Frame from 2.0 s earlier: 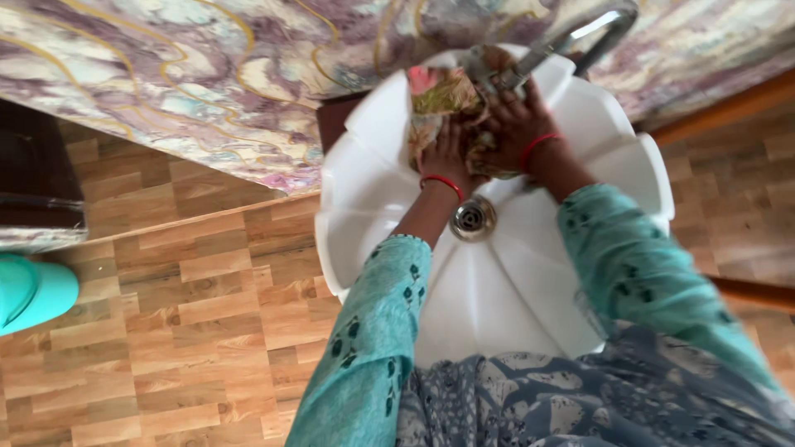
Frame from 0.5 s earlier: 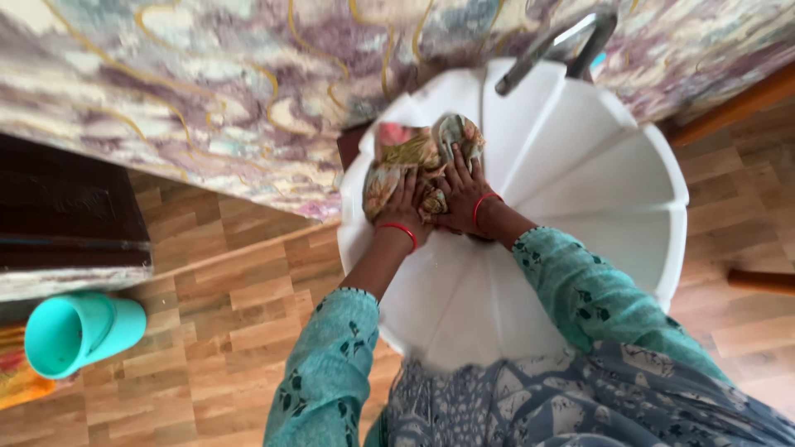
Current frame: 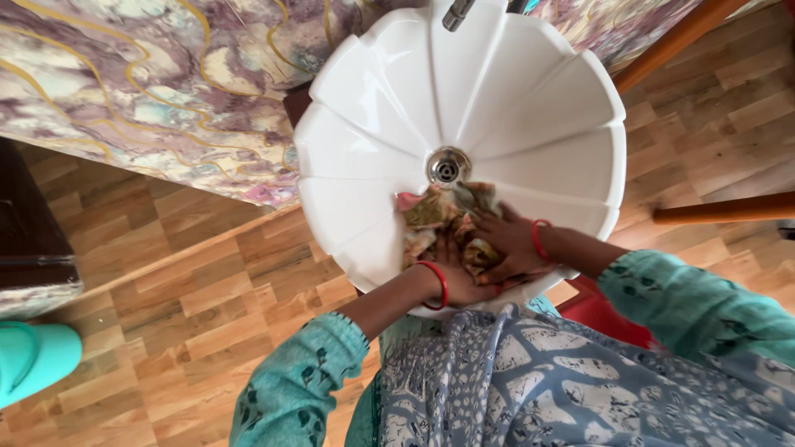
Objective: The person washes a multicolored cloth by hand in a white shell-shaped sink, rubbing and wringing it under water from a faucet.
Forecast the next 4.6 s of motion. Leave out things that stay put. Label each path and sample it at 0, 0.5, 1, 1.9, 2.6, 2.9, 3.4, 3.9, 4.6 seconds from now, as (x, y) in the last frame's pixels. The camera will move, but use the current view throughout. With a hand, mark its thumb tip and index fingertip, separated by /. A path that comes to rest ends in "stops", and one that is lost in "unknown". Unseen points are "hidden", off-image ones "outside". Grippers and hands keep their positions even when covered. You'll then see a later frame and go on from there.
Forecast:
multicolored floral cloth: (452, 226) (434, 99) (438, 127) (502, 101) (493, 174) (459, 219) (409, 109) (409, 58) (500, 211)
left hand: (495, 297)/(476, 250) (482, 156)/(446, 109) (475, 172)/(450, 135) (546, 143)/(512, 103) (521, 218)/(499, 183) (489, 274)/(455, 261) (433, 172)/(410, 126) (425, 120)/(417, 74) (531, 271)/(514, 250)
right hand: (478, 283)/(462, 224) (466, 145)/(460, 101) (474, 163)/(460, 124) (526, 110)/(495, 79) (510, 214)/(503, 173) (478, 267)/(469, 222) (421, 166)/(421, 119) (424, 111)/(434, 54) (528, 258)/(517, 207)

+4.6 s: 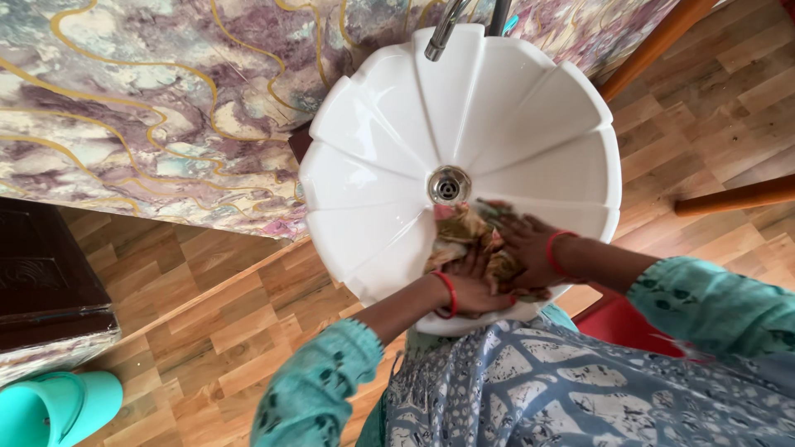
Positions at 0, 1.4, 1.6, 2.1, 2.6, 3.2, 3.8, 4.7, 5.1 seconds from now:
multicolored floral cloth: (477, 245) (504, 193) (496, 218) (504, 218) (503, 242) (429, 272) (415, 191) (439, 243) (511, 250)
left hand: (512, 305)/(498, 281) (520, 246)/(500, 243) (504, 250)/(481, 251) (498, 247)/(481, 207) (488, 272)/(483, 226) (433, 312)/(433, 263) (413, 234)/(405, 190) (447, 291)/(439, 226) (509, 300)/(506, 256)
right hand: (509, 292)/(495, 239) (527, 244)/(529, 193) (516, 250)/(516, 230) (523, 250)/(513, 209) (520, 254)/(509, 201) (436, 301)/(441, 265) (404, 220)/(417, 174) (445, 281)/(456, 225) (501, 286)/(516, 230)

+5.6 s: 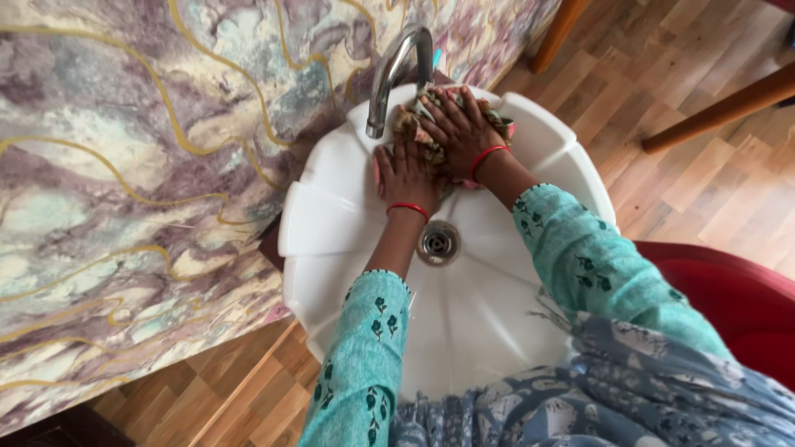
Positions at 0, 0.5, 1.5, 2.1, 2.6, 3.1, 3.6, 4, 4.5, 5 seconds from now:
multicolored floral cloth: (436, 138) (515, 214) (455, 142) (455, 275) (396, 311) (351, 177) (351, 158) (392, 249) (453, 335) (558, 246)
left hand: (451, 181)/(428, 146) (512, 268)/(502, 226) (468, 190)/(445, 140) (455, 318)/(447, 275) (411, 382)/(383, 307) (392, 231)/(347, 170) (388, 214)/(324, 138) (427, 307)/(383, 244) (486, 421)/(463, 344) (587, 302)/(557, 256)
right hand: (432, 168)/(428, 117) (523, 233)/(502, 183) (451, 159)/(438, 111) (457, 313)/(461, 258) (413, 344)/(401, 288) (361, 211)/(357, 163) (362, 179)/(356, 137) (406, 279)/(398, 233) (464, 368)/(463, 309) (565, 270)/(543, 211)

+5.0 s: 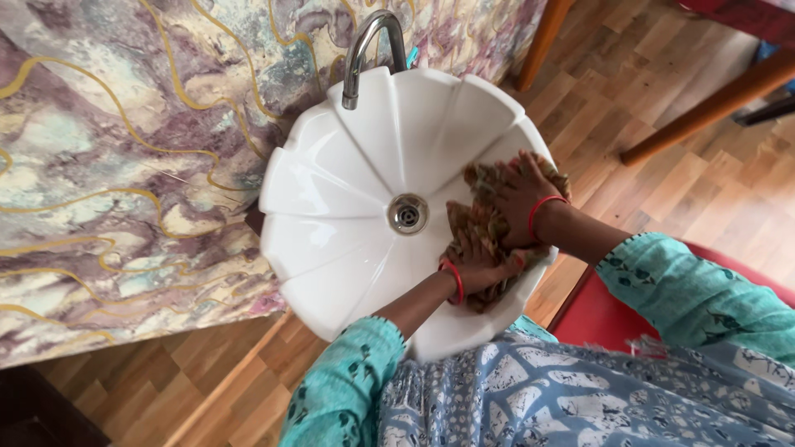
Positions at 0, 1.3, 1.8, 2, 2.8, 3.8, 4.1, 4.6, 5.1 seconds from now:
multicolored floral cloth: (499, 221) (390, 117) (386, 195) (393, 244) (316, 146) (451, 272) (452, 215) (453, 224) (458, 181)
left hand: (523, 269)/(505, 237) (412, 159)/(383, 120) (398, 237)/(380, 200) (400, 295)/(389, 249) (316, 167)/(309, 132) (485, 323)/(464, 269) (498, 239)/(447, 203) (499, 244)/(454, 225) (508, 193)/(465, 180)
right hand: (502, 238)/(485, 188) (414, 155)/(388, 99) (401, 225)/(397, 178) (412, 274)/(408, 229) (333, 172)/(332, 129) (471, 294)/(455, 252) (468, 220)/(438, 193) (474, 235)/(443, 207) (470, 184)/(436, 162)

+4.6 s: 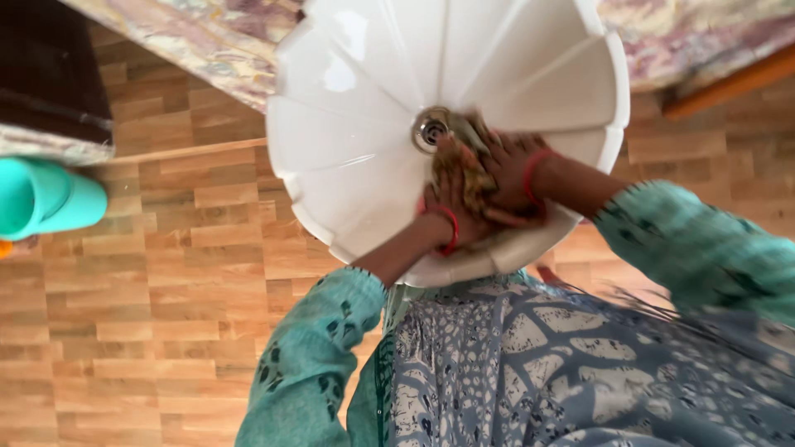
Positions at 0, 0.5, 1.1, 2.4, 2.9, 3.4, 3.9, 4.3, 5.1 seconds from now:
multicolored floral cloth: (477, 176) (520, 141) (449, 50) (513, 211) (494, 48) (445, 148) (372, 165) (379, 46) (452, 206)
left hand: (497, 229)/(478, 179) (552, 193)/(529, 147) (480, 104)/(446, 55) (509, 273)/(519, 221) (491, 105)/(486, 50) (435, 203)/(439, 168) (369, 216)/(369, 178) (381, 105)/(380, 58) (454, 253)/(460, 201)
right hand: (485, 202)/(484, 153) (528, 153)/(518, 104) (461, 59)/(445, 23) (517, 228)/(521, 182) (506, 65)/(506, 23) (451, 185)/(461, 143) (392, 209)/(391, 171) (389, 68)/(394, 24) (462, 236)/(469, 194)

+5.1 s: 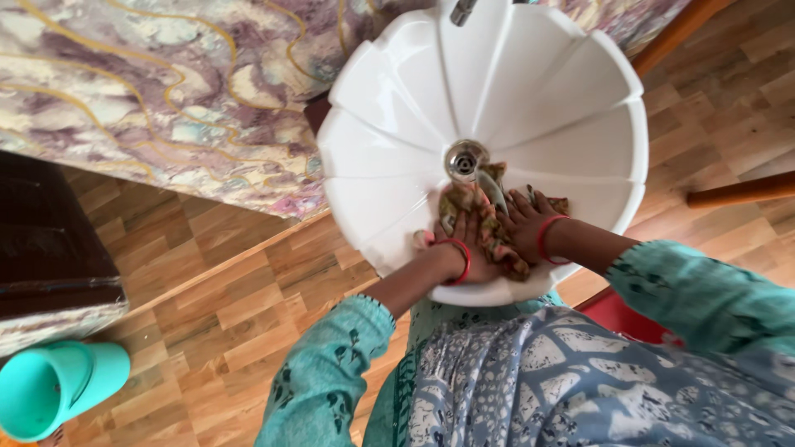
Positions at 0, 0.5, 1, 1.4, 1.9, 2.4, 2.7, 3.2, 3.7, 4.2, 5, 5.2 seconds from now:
multicolored floral cloth: (487, 223) (528, 219) (539, 203) (535, 179) (440, 132) (487, 154) (570, 164) (480, 129) (397, 104) (477, 162) (488, 254) (417, 212)
left hand: (510, 265)/(492, 217) (588, 271)/(570, 245) (610, 220)/(551, 196) (590, 189)/(547, 174) (493, 150)/(452, 134) (543, 159)/(490, 148) (648, 157)/(583, 145) (537, 128)/(485, 127) (433, 124)/(390, 107) (536, 175)/(476, 172) (568, 295)/(487, 268) (472, 234)/(408, 208)
right hand: (505, 249)/(496, 209) (547, 235)/(519, 202) (560, 201)/(520, 176) (564, 182)/(526, 156) (459, 143)/(431, 116) (506, 165)/(475, 141) (592, 170)/(548, 151) (501, 136)/(463, 111) (414, 112)/(391, 69) (498, 173)/(459, 151) (519, 282)/(475, 263) (453, 227)/(418, 212)

